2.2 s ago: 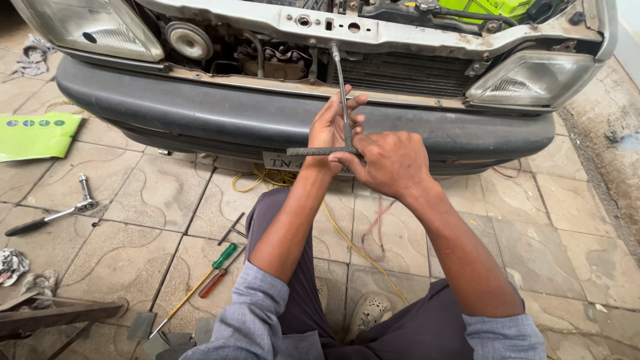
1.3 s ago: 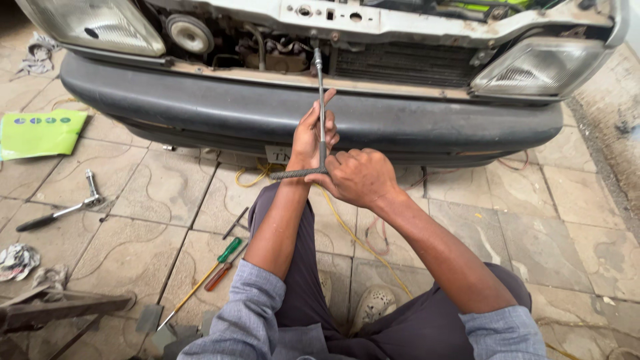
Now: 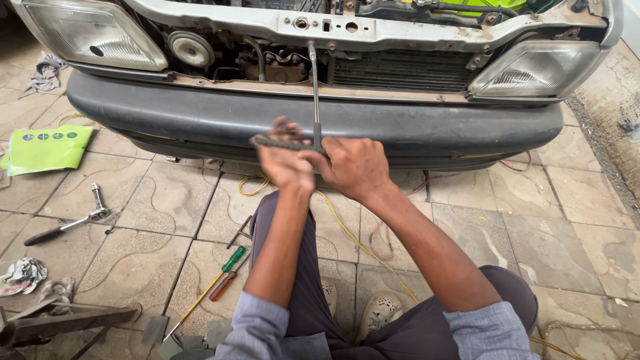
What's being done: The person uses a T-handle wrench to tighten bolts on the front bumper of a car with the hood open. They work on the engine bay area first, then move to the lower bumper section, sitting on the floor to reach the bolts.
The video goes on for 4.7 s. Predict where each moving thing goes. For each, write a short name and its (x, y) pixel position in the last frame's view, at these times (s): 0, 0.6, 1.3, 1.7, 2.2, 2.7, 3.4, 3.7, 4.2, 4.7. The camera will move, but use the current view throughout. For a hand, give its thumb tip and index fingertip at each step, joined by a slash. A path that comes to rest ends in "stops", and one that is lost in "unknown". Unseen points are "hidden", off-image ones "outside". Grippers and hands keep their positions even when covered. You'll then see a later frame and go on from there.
T-handle socket wrench: (316, 108) (310, 90) (315, 103) (326, 101) (310, 109) (325, 105) (316, 105) (317, 105) (313, 62) (292, 102)
left hand: (251, 139)/(283, 120) (286, 132)/(236, 109) (372, 164)/(365, 157) (332, 168)/(325, 136) (296, 157)/(278, 143) (382, 110)/(405, 95) (294, 157)/(319, 150) (349, 153)/(370, 137) (310, 155)/(317, 142) (244, 127)/(227, 125)
right hand: (301, 156)/(334, 159) (288, 132)/(292, 114) (252, 134)/(267, 135) (355, 92)/(344, 114) (325, 154)/(353, 135) (321, 163)/(322, 153) (292, 147)/(300, 183) (304, 136)/(292, 178) (300, 125)/(294, 108) (302, 140)/(319, 130)

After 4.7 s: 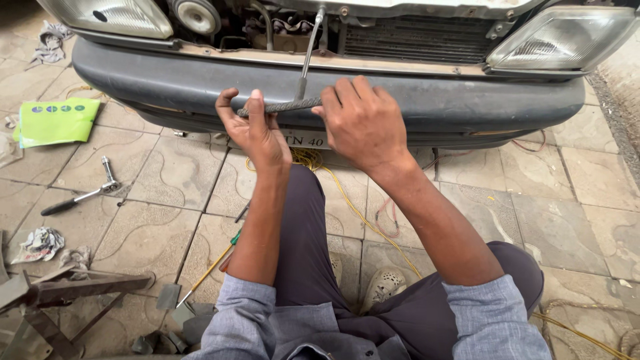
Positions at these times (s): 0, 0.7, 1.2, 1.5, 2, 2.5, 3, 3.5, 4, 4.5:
T-handle socket wrench: (305, 70) (322, 74) (328, 76) (335, 77) (330, 92) (316, 142) (375, 116) (374, 130) (393, 136) (387, 149)
left hand: (254, 97)/(237, 95) (286, 88)/(269, 60) (311, 102)/(290, 68) (296, 98)/(301, 86) (328, 104)/(317, 80) (315, 104)/(310, 81) (312, 102)/(305, 83) (316, 105)/(295, 96) (326, 108)/(309, 113) (325, 110)/(317, 107)
right hand: (315, 111)/(333, 101) (309, 133)/(337, 140) (324, 136)/(338, 144) (336, 129)/(349, 107) (334, 163)/(329, 149) (347, 211)/(326, 195) (428, 128)/(419, 134) (427, 153)/(423, 144) (450, 148)/(451, 137) (418, 182)/(413, 162)

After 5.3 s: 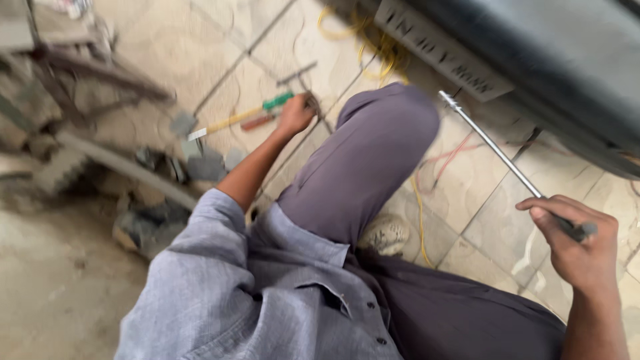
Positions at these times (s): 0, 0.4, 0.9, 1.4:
T-handle socket wrench: (510, 165) (487, 204) (490, 214) (473, 209)
red-handled screwdriver: (268, 118) (268, 118) (277, 99) (295, 97)
left hand: (315, 108)/(314, 104) (294, 157)/(294, 155) (312, 120)/(308, 102) (291, 120)/(292, 114)
right hand: (529, 210)/(524, 208) (509, 224)/(513, 227) (508, 234)/(515, 241) (493, 229)/(494, 234)

